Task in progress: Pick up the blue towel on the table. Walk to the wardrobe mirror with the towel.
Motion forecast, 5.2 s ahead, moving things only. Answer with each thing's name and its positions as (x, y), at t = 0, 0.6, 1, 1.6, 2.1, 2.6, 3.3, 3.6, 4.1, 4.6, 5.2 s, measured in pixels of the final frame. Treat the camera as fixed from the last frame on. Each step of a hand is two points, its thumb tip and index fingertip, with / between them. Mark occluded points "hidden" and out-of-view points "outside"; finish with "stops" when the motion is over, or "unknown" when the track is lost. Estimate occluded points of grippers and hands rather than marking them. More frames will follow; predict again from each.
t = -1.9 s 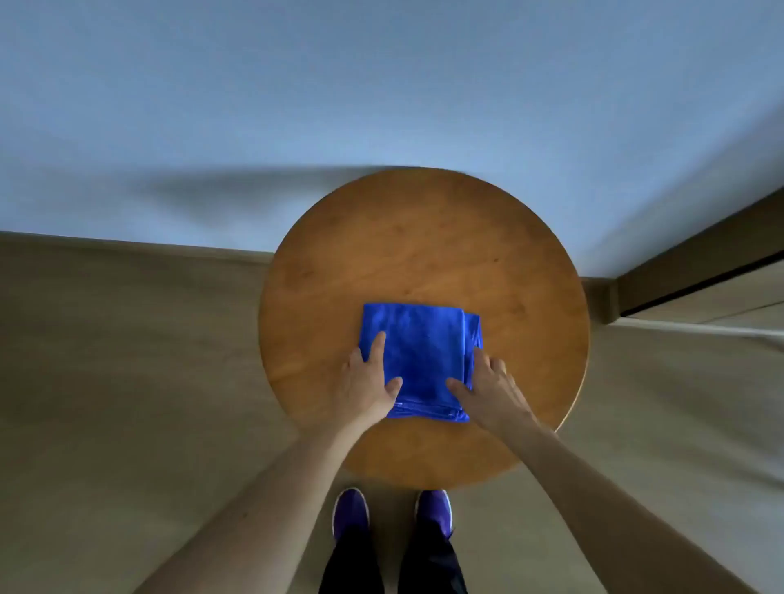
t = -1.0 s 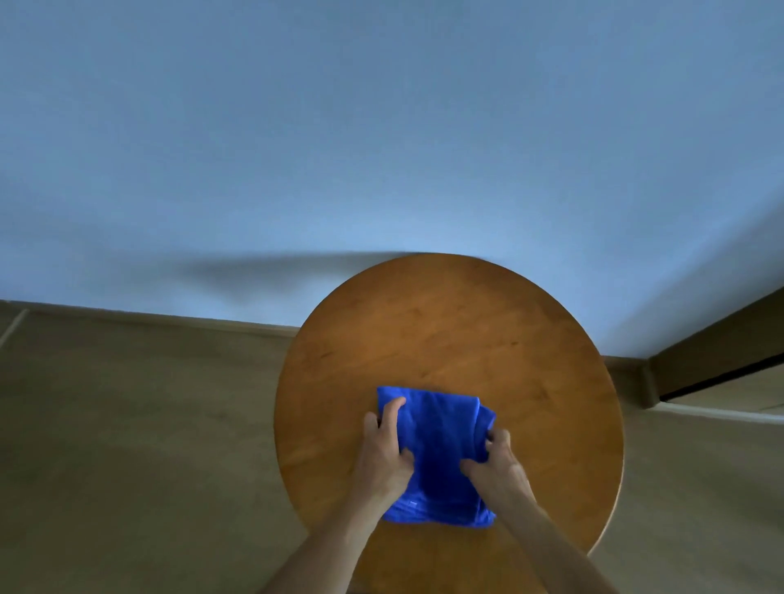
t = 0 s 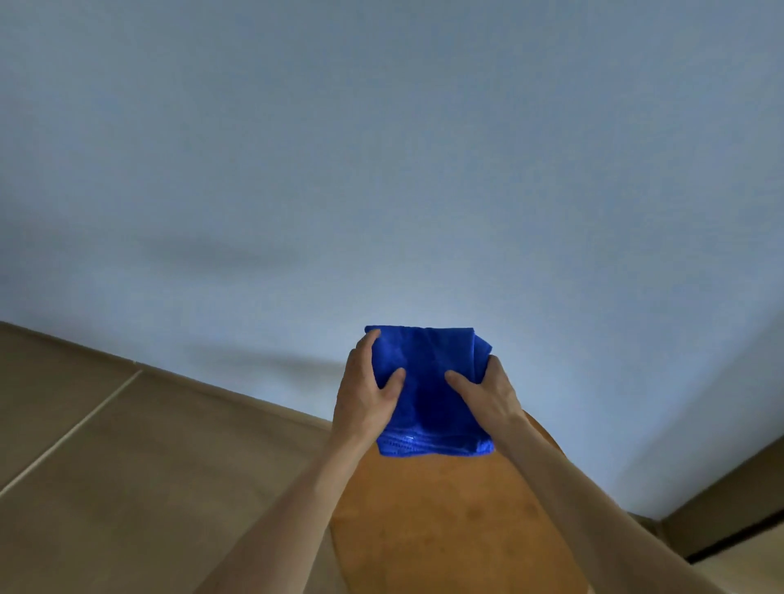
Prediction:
blue towel: (429, 391) (262, 338) (65, 330) outside outside outside outside outside outside outside outside
left hand: (397, 370)/(375, 332) (217, 316)/(197, 307) outside outside outside outside outside outside outside outside outside
right hand: (450, 370)/(469, 363) (277, 310)/(311, 291) (76, 271)/(125, 268) outside outside outside outside outside outside outside outside

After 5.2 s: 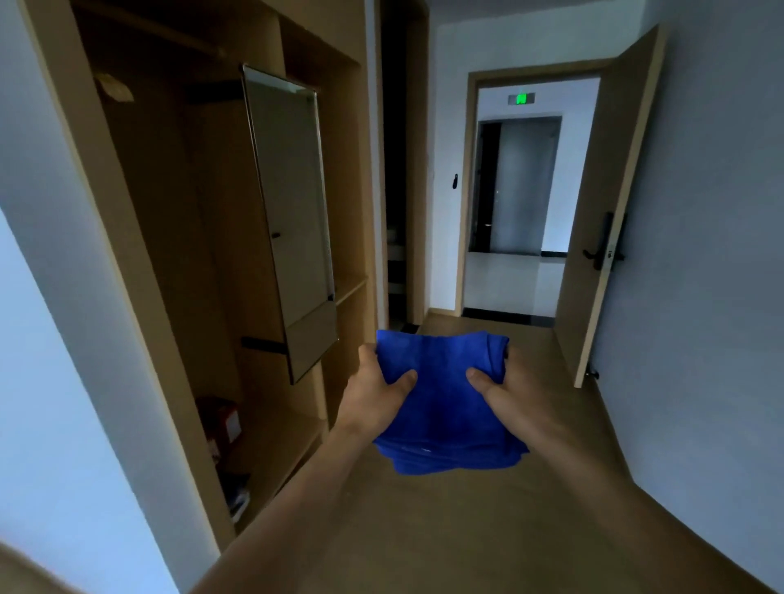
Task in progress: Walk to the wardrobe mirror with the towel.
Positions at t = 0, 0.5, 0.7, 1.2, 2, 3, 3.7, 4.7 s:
blue towel: (443, 400) (466, 342) (470, 331) (438, 302) (408, 273) (372, 262) (365, 252) (360, 258)
left hand: (414, 367)/(380, 340) (443, 317)/(410, 304) (451, 310)/(423, 300) (422, 289)/(403, 284) (394, 267)/(380, 265) (359, 254)/(345, 255) (354, 246)/(344, 248) (336, 260)/(323, 260)
right hand: (469, 363)/(475, 351) (483, 315)/(490, 305) (484, 307)/(492, 297) (446, 286)/(449, 287) (411, 261)/(411, 259) (373, 252)/(371, 248) (364, 244)/(363, 243) (357, 253)/(357, 254)

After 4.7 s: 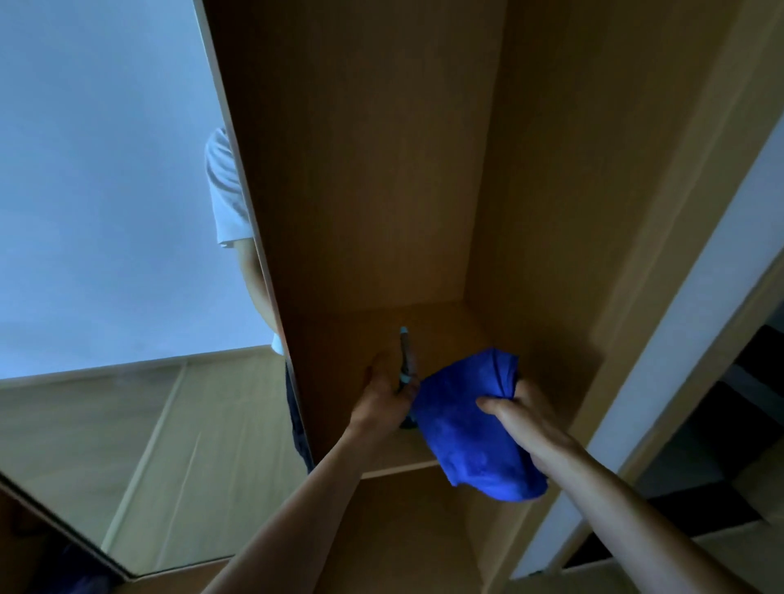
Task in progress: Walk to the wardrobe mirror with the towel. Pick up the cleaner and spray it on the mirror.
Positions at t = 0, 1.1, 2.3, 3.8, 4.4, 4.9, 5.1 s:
blue towel: (477, 424) (471, 402) (462, 443) (40, 533) outside (50, 437) (11, 406)
teal spray bottle: (407, 382) (411, 413) (380, 467) outside outside outside outside
left hand: (415, 377)/(394, 353) (429, 356)/(418, 357) (420, 388)/(412, 394) outside outside outside outside
right hand: (477, 401)/(482, 403) (472, 380)/(479, 391) (402, 336)/(391, 356) (29, 463)/(37, 410) outside/(6, 354) outside/(31, 305) outside/(10, 279)

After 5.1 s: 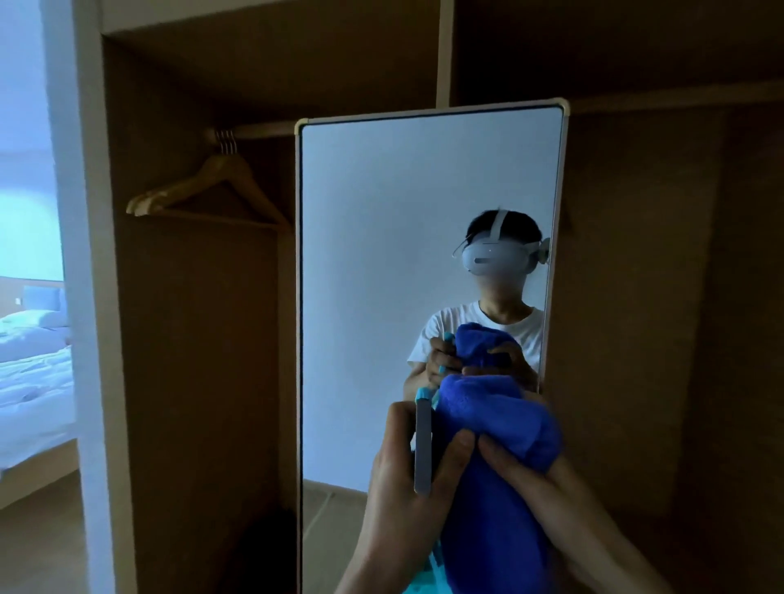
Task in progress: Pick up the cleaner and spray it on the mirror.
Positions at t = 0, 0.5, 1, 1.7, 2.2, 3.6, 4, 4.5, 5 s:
blue towel: (495, 478) (464, 473) (437, 524) (395, 543) (373, 463) (507, 442) (497, 457) (419, 472) (376, 494)
teal spray bottle: (424, 514) (378, 506) (272, 556) (251, 541) (253, 401) (381, 404) (359, 465) (283, 469) (225, 521)
left hand: (472, 434)/(442, 425) (406, 422)/(399, 429) (317, 453)/(320, 471) (298, 428)/(306, 447) (278, 294)/(284, 320) (415, 293)/(418, 323) (391, 364)/(397, 377) (298, 372)/(301, 392) (250, 411)/(264, 429)
right hand: (473, 433)/(480, 416) (448, 437)/(465, 424) (418, 474)/(435, 471) (367, 467)/(411, 489) (366, 399)/(386, 417) (488, 372)/(509, 385) (478, 389)/(498, 409) (403, 409)/(423, 413) (363, 429)/(382, 436)

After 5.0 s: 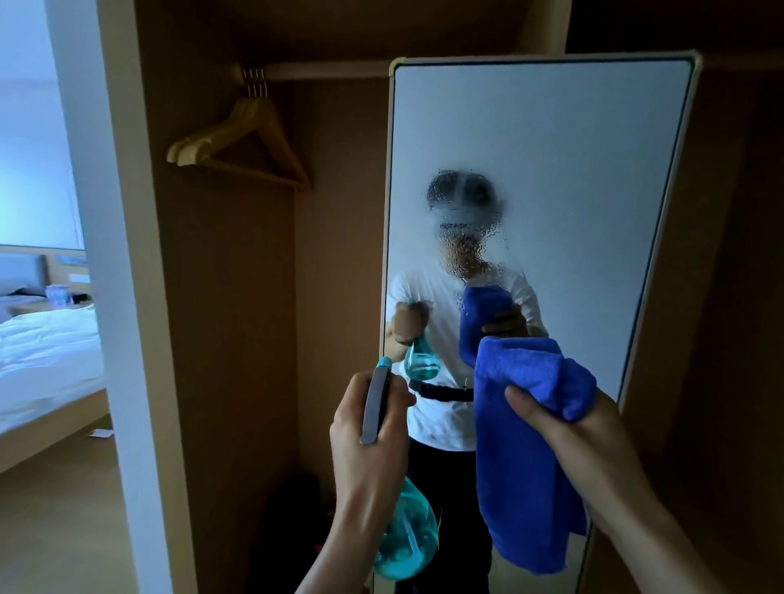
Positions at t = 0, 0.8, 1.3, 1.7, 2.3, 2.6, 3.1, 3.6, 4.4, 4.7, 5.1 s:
blue towel: (530, 448) (578, 492) (679, 503) (705, 523) (707, 564) (693, 578) (598, 570) (524, 572) outside outside outside
teal spray bottle: (396, 483) (457, 513) (537, 518) (580, 558) outside outside outside outside outside outside outside
left hand: (400, 375)/(407, 393) (484, 411)/(490, 430) (547, 419)/(550, 448) (599, 460)/(602, 472) (604, 512)/(607, 545) (575, 523)/(583, 535) (461, 508)/(473, 523) (392, 502)/(401, 517) (386, 565)/(389, 587) (427, 587)/outside outside
right hand: (506, 388)/(522, 394) (558, 427)/(581, 448) (653, 440)/(675, 458) (676, 457)/(693, 478) (675, 499)/(698, 516) (660, 514)/(681, 538) (568, 509)/(591, 524) (501, 511)/(516, 514) (496, 562)/(507, 587) (516, 578)/outside outside

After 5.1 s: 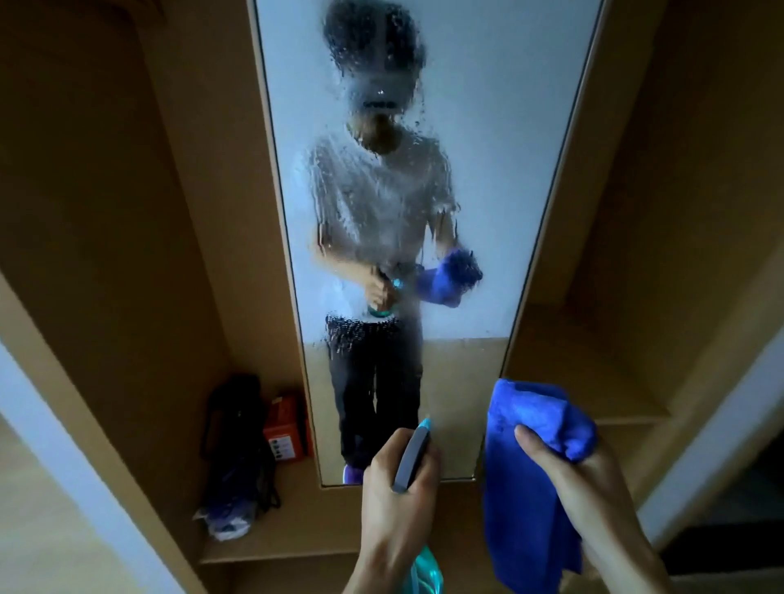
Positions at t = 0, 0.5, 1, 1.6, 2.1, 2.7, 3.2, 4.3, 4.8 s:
blue towel: (534, 480) (562, 497) (494, 497) (488, 500) (556, 513) (560, 501) (512, 509) (559, 508) (578, 426)
teal spray bottle: (416, 527) (448, 547) (384, 570) (393, 566) (461, 559) (461, 551) (427, 587) (475, 512) (525, 441)
left hand: (434, 440)/(440, 454) (452, 456)/(456, 467) (374, 476)/(381, 486) (403, 480)/(408, 483) (467, 472)/(467, 472) (452, 466)/(456, 474) (417, 504)/(423, 508) (502, 455)/(494, 462) (537, 379)/(539, 386)
right hand: (517, 428)/(536, 459) (543, 447)/(556, 465) (467, 453)/(481, 467) (467, 458)/(494, 487) (538, 467)/(559, 493) (538, 464)/(550, 474) (489, 469)/(502, 483) (544, 470)/(557, 475) (561, 392)/(571, 391)

